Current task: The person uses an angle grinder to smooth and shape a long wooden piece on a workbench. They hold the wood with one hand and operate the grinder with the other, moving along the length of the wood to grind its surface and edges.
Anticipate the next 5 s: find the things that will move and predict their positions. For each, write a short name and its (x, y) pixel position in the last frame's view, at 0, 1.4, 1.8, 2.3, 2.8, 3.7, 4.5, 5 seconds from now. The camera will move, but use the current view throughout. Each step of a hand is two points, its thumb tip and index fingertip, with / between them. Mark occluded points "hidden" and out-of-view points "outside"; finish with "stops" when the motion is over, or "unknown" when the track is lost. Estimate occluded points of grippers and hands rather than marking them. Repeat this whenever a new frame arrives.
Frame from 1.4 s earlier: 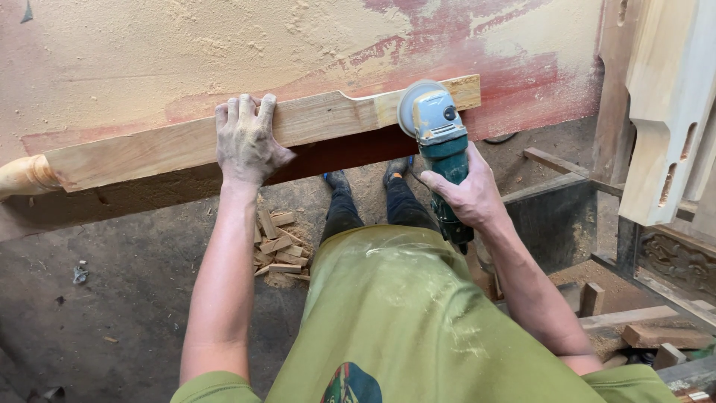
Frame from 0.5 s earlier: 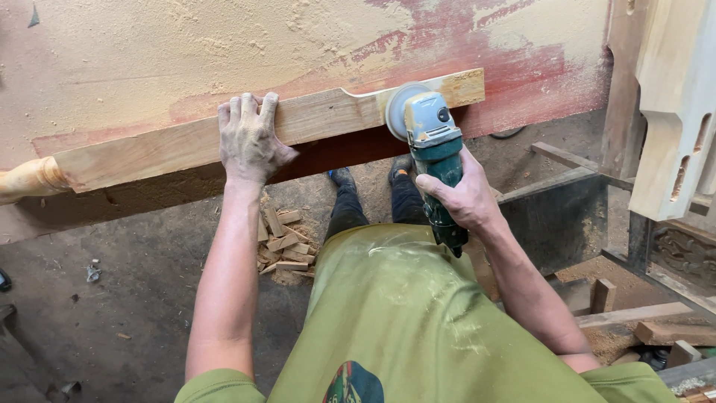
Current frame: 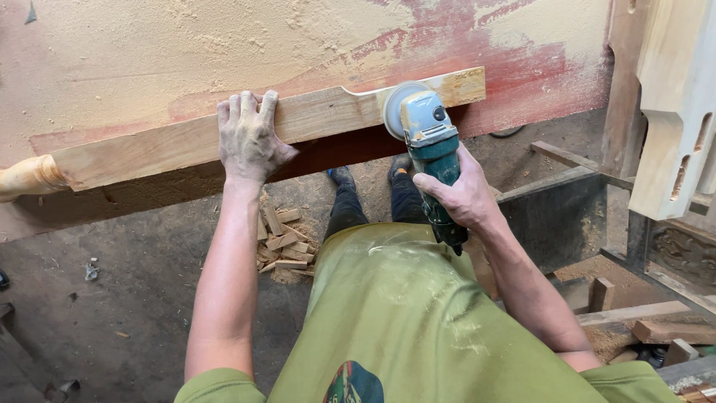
teal and silver angle grinder: (432, 153) (485, 149) (452, 145) (488, 141) (505, 139) (471, 153) (494, 157) (509, 151)
left hand: (278, 140)/(273, 101) (282, 140)/(275, 98) (280, 145)/(277, 98) (300, 146)/(281, 98) (301, 144)/(282, 99) (295, 143)/(283, 97) stops
right hand: (407, 178)/(424, 156) (452, 162)/(476, 147) (434, 160)/(455, 147) (472, 150)/(488, 137) (487, 144)/(503, 136) (453, 159)/(468, 149) (482, 162)/(495, 155) (487, 156)/(508, 151)

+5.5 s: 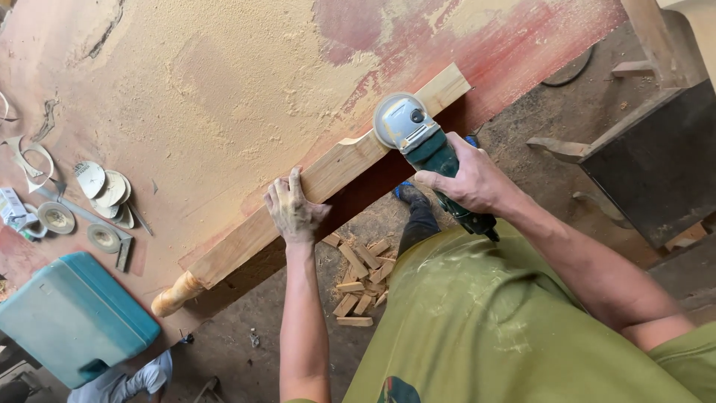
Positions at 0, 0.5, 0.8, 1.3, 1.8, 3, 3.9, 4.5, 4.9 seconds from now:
teal and silver angle grinder: (426, 153) (420, 151) (428, 145) (443, 139) (444, 140) (425, 140) (484, 114) (483, 126) (451, 151)
right hand: (414, 175)/(432, 152) (407, 174)/(426, 150) (416, 168)/(436, 146) (427, 160)/(448, 138) (428, 157)/(447, 142) (410, 163)/(431, 141) (462, 129)/(487, 111) (464, 139)/(485, 127) (434, 170)/(454, 149)

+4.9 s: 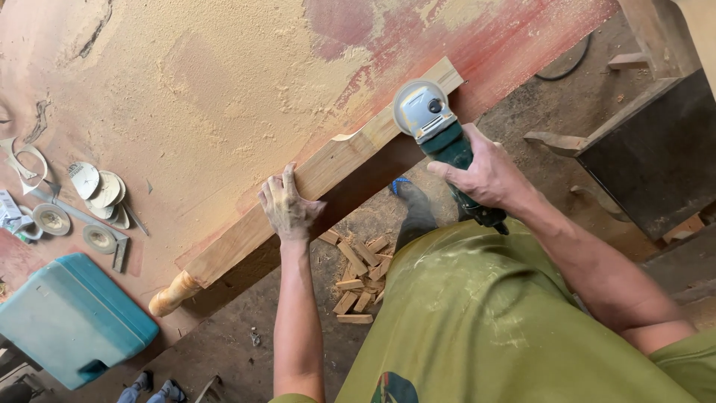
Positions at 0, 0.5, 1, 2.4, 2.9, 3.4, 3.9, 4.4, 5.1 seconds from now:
teal and silver angle grinder: (445, 144) (426, 159) (427, 161) (430, 159) (428, 160) (436, 154) (457, 142) (477, 127) (505, 105)
left hand: (319, 195)/(293, 166) (317, 195)/(293, 164) (323, 193)/(294, 163) (326, 189)/(293, 165) (329, 190)/(293, 164) (323, 194)/(293, 164) (326, 192)/(293, 165) (322, 193)/(294, 164) (338, 192)/(292, 165)
right hand: (429, 163)/(449, 142) (413, 180)/(429, 156) (414, 181)/(431, 158) (413, 180)/(428, 156) (413, 181)/(430, 158) (421, 178)/(442, 154) (439, 163)/(460, 140) (454, 146)/(477, 124) (486, 125)/(505, 107)

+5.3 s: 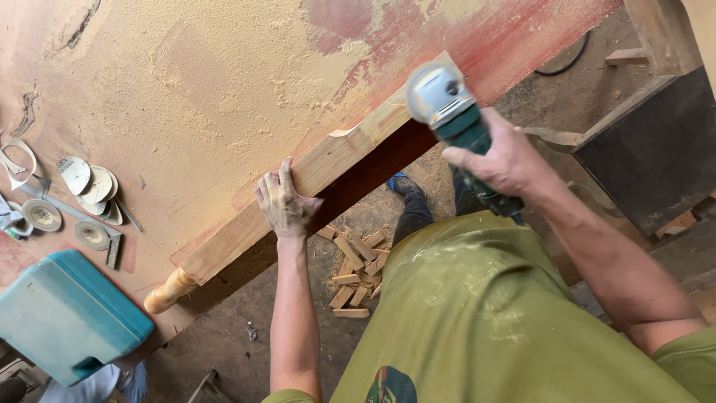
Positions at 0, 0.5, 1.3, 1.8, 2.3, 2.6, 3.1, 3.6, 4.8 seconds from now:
teal and silver angle grinder: (459, 129) (464, 121) (504, 100) (471, 125) (429, 151) (418, 147) (423, 140) (437, 134) (494, 101)
right hand: (442, 143)/(463, 127) (445, 139)/(466, 118) (480, 113)/(508, 101) (453, 140)/(477, 125) (416, 172)/(433, 149) (406, 171)/(422, 145) (410, 164)/(430, 139) (419, 155)/(441, 132) (470, 118)/(497, 99)

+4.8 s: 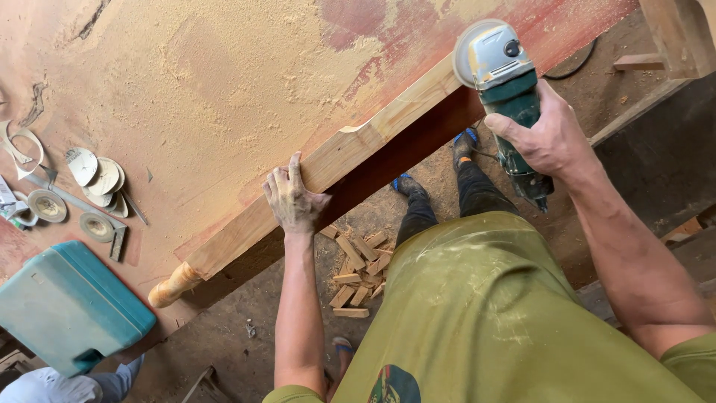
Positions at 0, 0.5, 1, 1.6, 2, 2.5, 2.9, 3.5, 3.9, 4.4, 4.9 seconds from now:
teal and silver angle grinder: (508, 100) (431, 136) (426, 133) (467, 112) (484, 107) (501, 102) (440, 137) (437, 134) (449, 131) (475, 117) (468, 127)
left hand: (335, 182)/(297, 156) (336, 182)/(297, 155) (336, 181)/(298, 155) (331, 185)/(296, 155) (317, 192)/(296, 156) stops
right hand: (484, 116)/(511, 98) (416, 158)/(434, 137) (413, 157)/(433, 135) (449, 132)/(471, 112) (461, 130)/(477, 108) (476, 122)/(492, 95) (426, 162)/(436, 140) (422, 157)/(437, 138) (430, 152)/(444, 131) (454, 145)/(466, 121) (446, 158)/(457, 133)

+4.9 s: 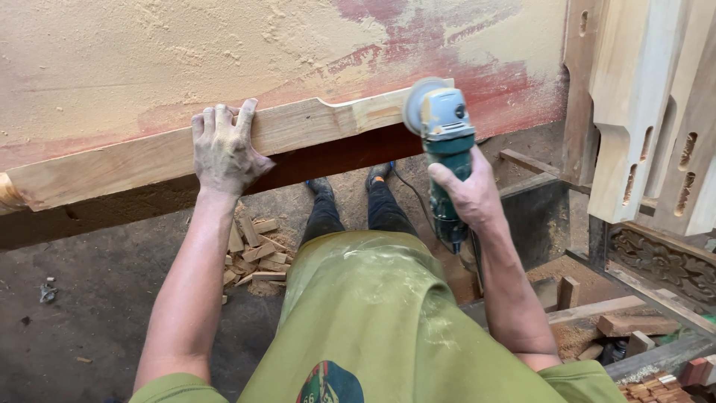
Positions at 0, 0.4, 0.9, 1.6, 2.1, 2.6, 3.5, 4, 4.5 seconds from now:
teal and silver angle grinder: (446, 152) (413, 156) (436, 155) (478, 148) (422, 149) (414, 145) (445, 144) (466, 142) (491, 143)
right hand: (419, 172)/(432, 153) (392, 174)/(407, 158) (414, 171)/(430, 156) (452, 163)/(469, 146) (401, 167)/(415, 148) (396, 162)/(412, 148) (424, 159)/(439, 144) (442, 157)/(456, 141) (462, 153)/(477, 140)

